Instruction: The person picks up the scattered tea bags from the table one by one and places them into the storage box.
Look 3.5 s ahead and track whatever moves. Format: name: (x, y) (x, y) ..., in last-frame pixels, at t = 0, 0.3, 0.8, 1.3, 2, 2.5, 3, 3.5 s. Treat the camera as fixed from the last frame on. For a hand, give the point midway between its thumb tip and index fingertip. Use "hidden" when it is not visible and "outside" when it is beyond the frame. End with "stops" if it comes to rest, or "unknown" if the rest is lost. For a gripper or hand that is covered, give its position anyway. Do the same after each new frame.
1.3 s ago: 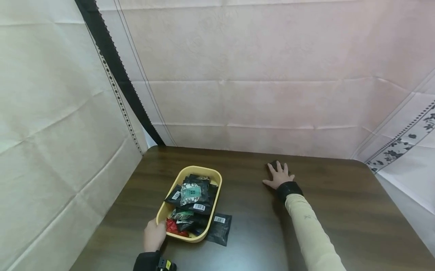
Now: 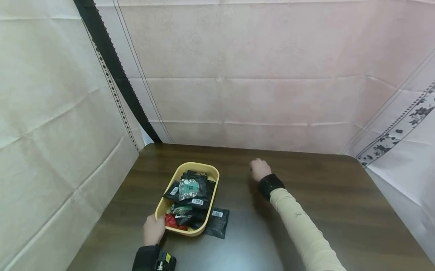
black tea bag with barcode label: (217, 223) (217, 223) (217, 223) (217, 223) (217, 223) (216, 225) (224, 215) (182, 198)
right hand: (251, 170) (215, 171) (178, 175) (194, 180) (213, 229) (215, 229) (224, 216) (178, 198)

